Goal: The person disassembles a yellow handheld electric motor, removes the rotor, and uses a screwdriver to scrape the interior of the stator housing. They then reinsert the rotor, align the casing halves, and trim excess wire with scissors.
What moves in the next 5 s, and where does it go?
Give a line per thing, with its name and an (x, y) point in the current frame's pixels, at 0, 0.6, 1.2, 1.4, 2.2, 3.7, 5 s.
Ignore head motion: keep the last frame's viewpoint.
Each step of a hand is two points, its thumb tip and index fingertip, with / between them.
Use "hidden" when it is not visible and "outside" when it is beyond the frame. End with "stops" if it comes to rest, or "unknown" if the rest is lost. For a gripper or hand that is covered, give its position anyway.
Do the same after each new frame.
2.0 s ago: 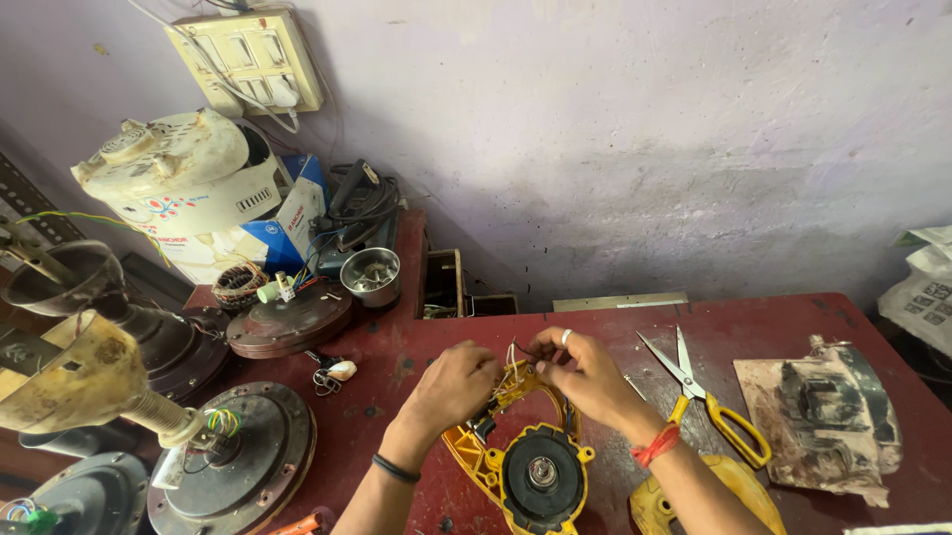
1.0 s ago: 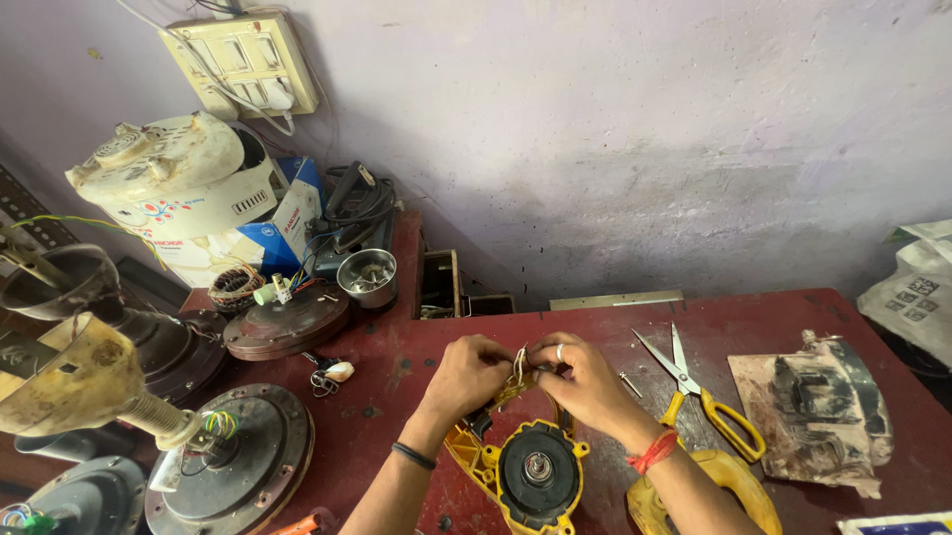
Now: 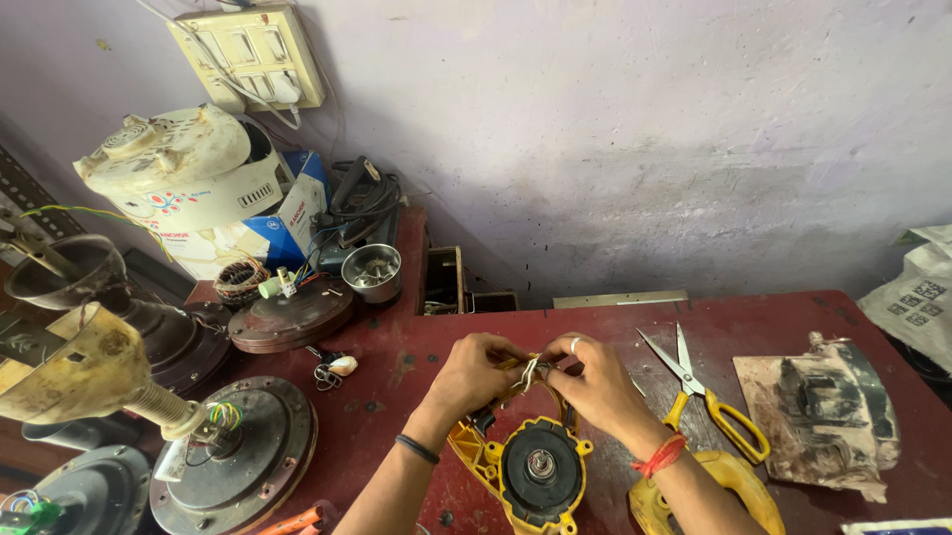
left hand: (527, 373)/(524, 358) (532, 371)/(521, 360) (512, 355)/(512, 347) (512, 362)/(511, 355) (503, 363)/(513, 361) (511, 360)/(516, 338) (484, 349)/(505, 363)
right hand: (542, 372)/(542, 363) (541, 366)/(542, 359) (542, 361)/(538, 351) (543, 363)/(538, 350) (539, 367)/(532, 356) (562, 387)/(554, 366) (508, 374)/(516, 353)

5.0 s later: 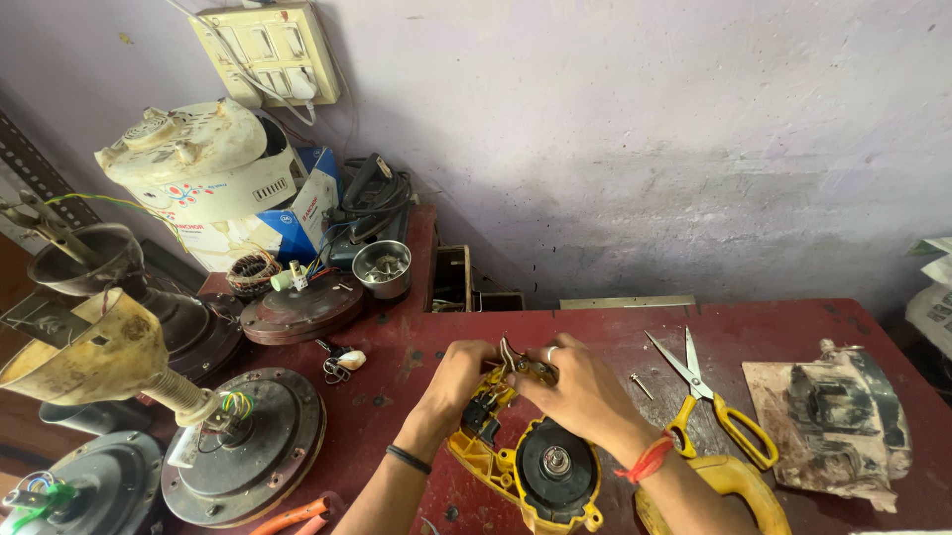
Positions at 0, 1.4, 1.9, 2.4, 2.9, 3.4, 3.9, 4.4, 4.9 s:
left hand: (494, 349)/(514, 363) (520, 344)/(510, 360) (515, 358)/(511, 355) (514, 364)/(501, 365) (517, 367)/(502, 369) (519, 360)/(504, 366) (536, 359)/(513, 368) stops
right hand: (518, 374)/(525, 354) (537, 377)/(543, 367) (539, 378)/(545, 356) (547, 380)/(551, 358) (558, 362)/(549, 356) (560, 360)/(548, 357) (566, 353)/(564, 361) stops

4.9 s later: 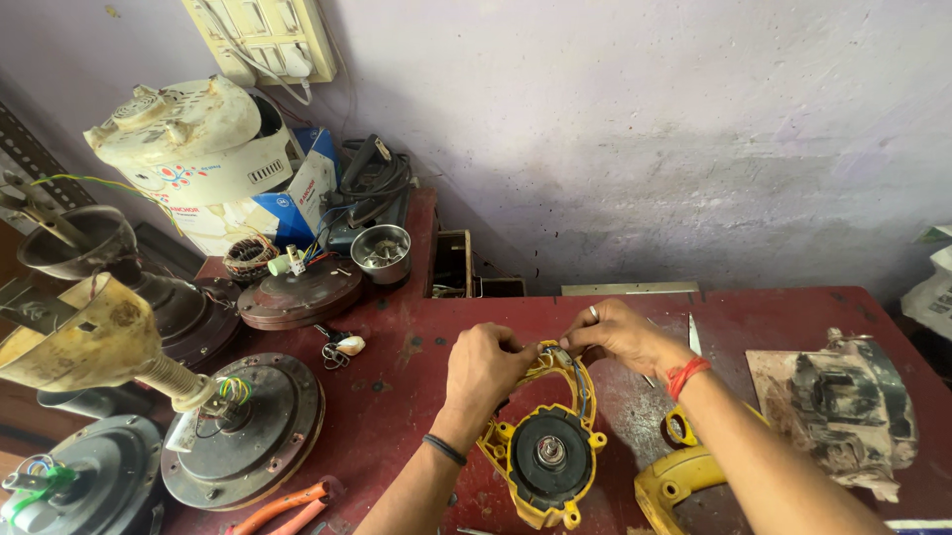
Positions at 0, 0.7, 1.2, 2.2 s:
left hand: (540, 348)/(518, 357) (539, 335)/(534, 338) (561, 371)/(549, 358) (568, 370)/(546, 360)
right hand: (567, 341)/(566, 346) (582, 351)/(582, 356) (571, 348)/(564, 350) (583, 355)/(573, 349)

